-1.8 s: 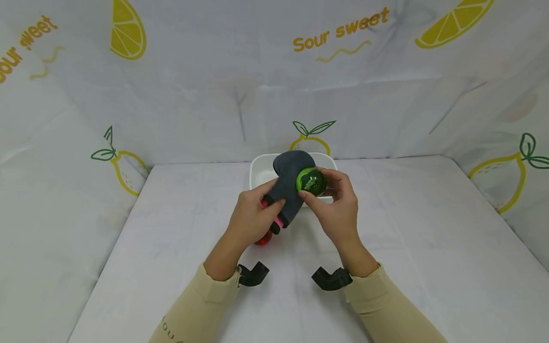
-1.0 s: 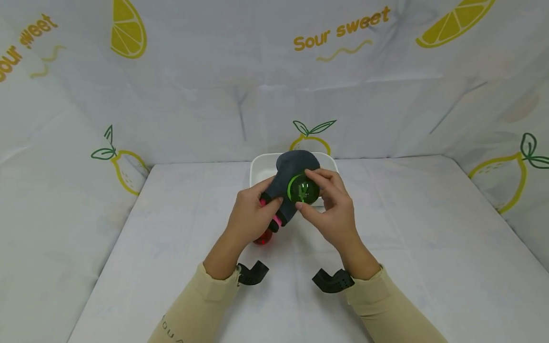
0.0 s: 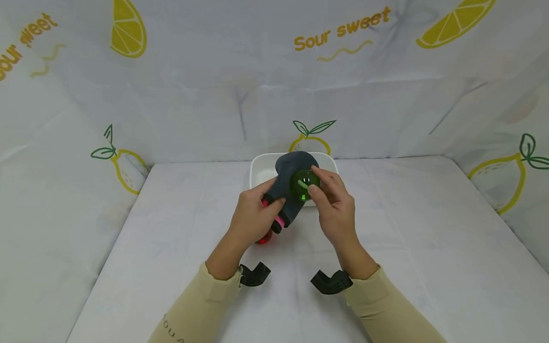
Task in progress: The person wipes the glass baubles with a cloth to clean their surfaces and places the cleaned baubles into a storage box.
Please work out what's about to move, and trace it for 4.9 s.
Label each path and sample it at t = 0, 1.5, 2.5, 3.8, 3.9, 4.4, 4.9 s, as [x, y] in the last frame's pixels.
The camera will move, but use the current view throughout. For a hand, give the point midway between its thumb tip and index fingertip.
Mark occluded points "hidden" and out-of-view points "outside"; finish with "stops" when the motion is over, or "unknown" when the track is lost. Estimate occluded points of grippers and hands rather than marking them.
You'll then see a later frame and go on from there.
right hand: [319, 178] [308, 188] [321, 181] [314, 181] [318, 179] [311, 187] [306, 190]

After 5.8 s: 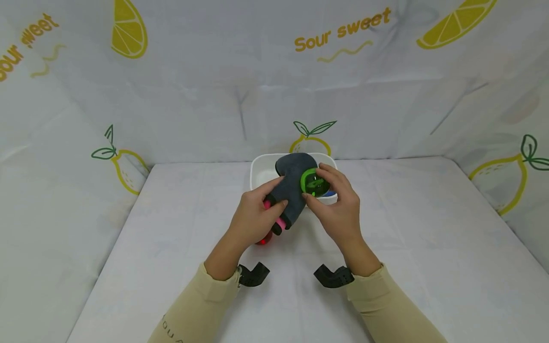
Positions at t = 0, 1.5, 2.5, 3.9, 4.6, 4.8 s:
dark gray cloth with pink trim: [291, 185] [288, 185] [284, 164] [277, 160] [283, 163] [289, 166]
green glass bauble: [315, 183] [307, 188] [304, 171] [291, 173] [301, 167] [310, 165]
left hand: [292, 190] [292, 190] [287, 170] [280, 166] [287, 170] [292, 173]
right hand: [317, 183] [310, 188] [308, 171] [299, 172] [306, 168] [317, 161]

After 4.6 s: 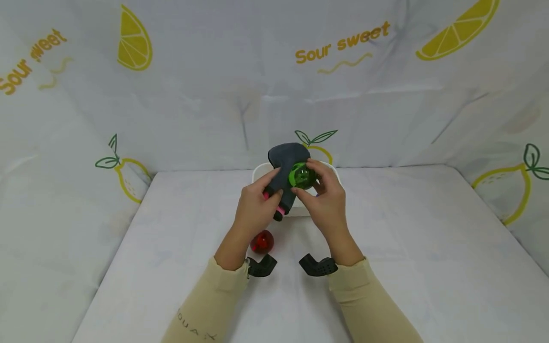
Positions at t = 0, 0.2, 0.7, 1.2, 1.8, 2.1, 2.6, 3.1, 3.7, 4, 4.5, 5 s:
green glass bauble: [302, 176] [310, 174] [304, 179] [297, 185] [305, 181] [302, 180] [295, 183] [298, 179] [296, 179] [291, 184] [305, 180] [305, 179]
right hand: [307, 177] [318, 170] [316, 170] [301, 184] [318, 174] [314, 173] [300, 178] [306, 176] [304, 177] [296, 184] [308, 178] [314, 172]

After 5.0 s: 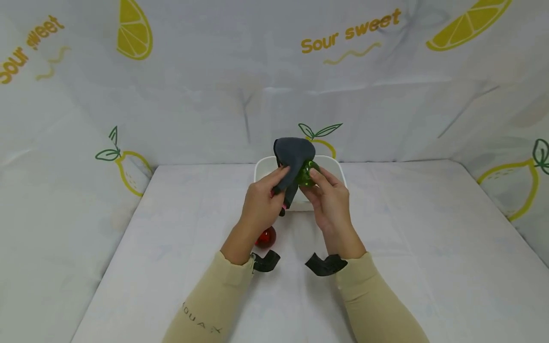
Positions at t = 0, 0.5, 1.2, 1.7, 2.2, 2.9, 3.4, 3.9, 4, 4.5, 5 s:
green glass bauble: [309, 173] [296, 184] [309, 173] [306, 173] [297, 177] [313, 170] [303, 177] [306, 177] [309, 176] [299, 183] [308, 177]
right hand: [319, 167] [302, 179] [316, 169] [317, 167] [300, 177] [319, 166] [310, 171] stops

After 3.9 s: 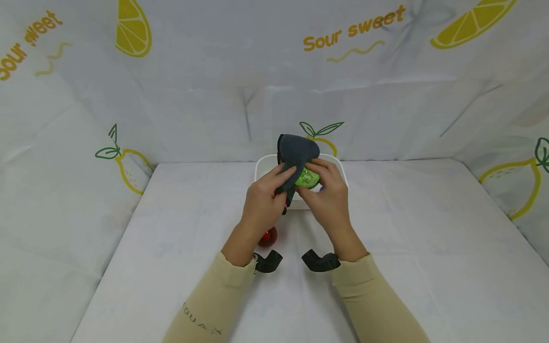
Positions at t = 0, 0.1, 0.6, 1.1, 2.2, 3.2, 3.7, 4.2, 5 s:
dark gray cloth with pink trim: [294, 163] [296, 162] [294, 160] [295, 162] [289, 165] [275, 159] [227, 162] [224, 186] [225, 189]
green glass bauble: [308, 176] [310, 175] [300, 182] [310, 177] [304, 173] [313, 173] [309, 179] [306, 184] [300, 189]
left hand: [296, 176] [297, 178] [291, 176] [297, 180] [291, 171] [271, 161] [225, 162] [221, 184] [224, 190]
right hand: [307, 175] [309, 173] [310, 171] [309, 173] [307, 173] [317, 171] [312, 176] [308, 181] [302, 187]

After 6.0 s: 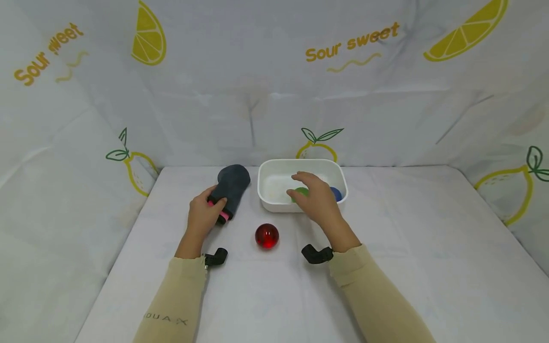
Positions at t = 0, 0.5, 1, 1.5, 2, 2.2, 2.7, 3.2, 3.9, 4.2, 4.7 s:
dark gray cloth with pink trim: [229, 191] [230, 190] [228, 191] [229, 191] [230, 191] [230, 191] [229, 191] [229, 173] [290, 166] [295, 168] [297, 169]
red glass bauble: [267, 235] [267, 235] [266, 236] [266, 236] [268, 239] [269, 238] [268, 237] [275, 211] [302, 186] [307, 185] [311, 184]
left hand: [228, 191] [228, 192] [227, 192] [228, 191] [227, 192] [227, 191] [226, 190] [225, 176] [286, 177] [296, 184] [298, 187]
right hand: [296, 185] [276, 214] [269, 230] [270, 239] [274, 246] [275, 247] [274, 244] [279, 211] [305, 184] [310, 185] [313, 183]

